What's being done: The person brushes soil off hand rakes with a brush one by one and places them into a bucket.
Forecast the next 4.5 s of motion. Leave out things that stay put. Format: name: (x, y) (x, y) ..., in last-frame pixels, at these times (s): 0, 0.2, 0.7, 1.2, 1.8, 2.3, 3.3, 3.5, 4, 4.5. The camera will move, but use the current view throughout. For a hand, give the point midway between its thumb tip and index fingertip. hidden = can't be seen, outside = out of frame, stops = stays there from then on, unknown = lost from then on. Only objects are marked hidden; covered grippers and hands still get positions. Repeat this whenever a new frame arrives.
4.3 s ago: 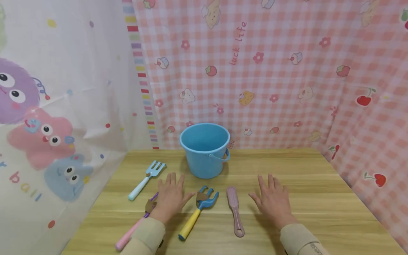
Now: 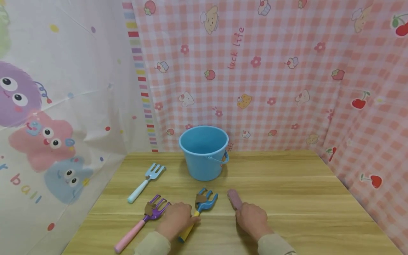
blue hand rake with yellow handle: (198, 212) (197, 213) (198, 212) (195, 211) (196, 206) (200, 202) (204, 203) (204, 203) (206, 205) (206, 208)
mauve cleaning brush: (240, 208) (241, 208) (242, 207) (247, 205) (250, 203) (244, 198) (233, 205) (237, 205) (231, 206) (234, 209)
left hand: (193, 214) (193, 215) (195, 215) (190, 211) (191, 209) (196, 204) (200, 206) (200, 208) (201, 208) (202, 211)
right hand: (240, 209) (240, 209) (241, 207) (244, 206) (247, 203) (240, 197) (232, 207) (235, 207) (230, 207) (234, 210)

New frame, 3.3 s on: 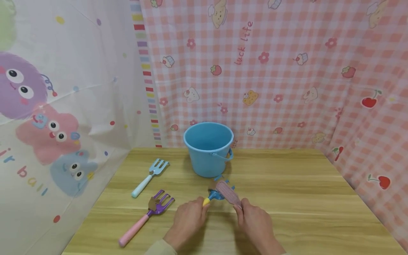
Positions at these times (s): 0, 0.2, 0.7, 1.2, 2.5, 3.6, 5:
blue hand rake with yellow handle: (208, 200) (209, 201) (210, 202) (210, 206) (209, 197) (208, 194) (208, 192)
mauve cleaning brush: (238, 203) (241, 203) (236, 204) (239, 207) (242, 199) (243, 194) (246, 189)
right hand: (237, 205) (240, 205) (235, 205) (238, 208) (241, 201) (242, 195) (244, 191)

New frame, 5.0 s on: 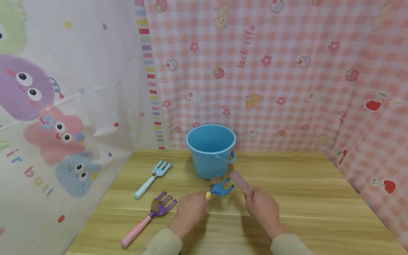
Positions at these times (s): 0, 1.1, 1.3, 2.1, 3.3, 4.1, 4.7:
mauve cleaning brush: (249, 191) (247, 192) (251, 190) (245, 193) (247, 196) (246, 194) (242, 197)

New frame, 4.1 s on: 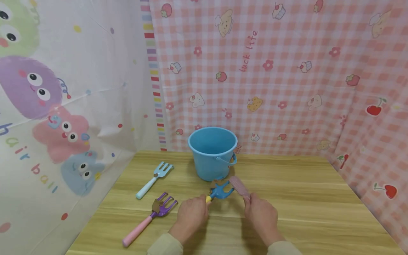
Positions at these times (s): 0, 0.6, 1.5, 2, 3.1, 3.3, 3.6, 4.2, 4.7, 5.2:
mauve cleaning brush: (247, 196) (243, 199) (246, 195) (238, 199) (241, 199) (245, 195) (240, 200) (235, 201) (239, 201) (240, 193)
right hand: (244, 198) (242, 201) (242, 197) (237, 199) (240, 200) (241, 197) (237, 201) (234, 200) (237, 201) (238, 197)

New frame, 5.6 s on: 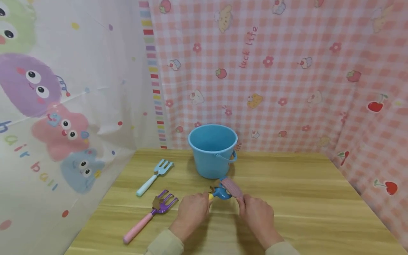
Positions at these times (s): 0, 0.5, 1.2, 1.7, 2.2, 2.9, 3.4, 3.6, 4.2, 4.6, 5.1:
mauve cleaning brush: (240, 198) (236, 197) (248, 194) (238, 195) (244, 194) (236, 196) (240, 195) (238, 197) (235, 198) (236, 201) (232, 198)

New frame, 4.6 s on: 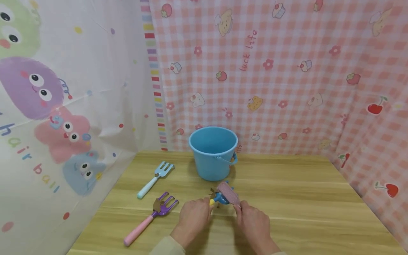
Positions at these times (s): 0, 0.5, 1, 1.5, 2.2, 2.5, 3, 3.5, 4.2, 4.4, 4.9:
mauve cleaning brush: (237, 203) (232, 200) (237, 200) (228, 203) (235, 201) (238, 200) (240, 200) (244, 199) (236, 198) (240, 197) (249, 199)
right hand: (237, 204) (234, 201) (237, 201) (230, 203) (234, 200) (237, 200) (239, 201) (242, 200) (238, 197) (239, 199) (247, 199)

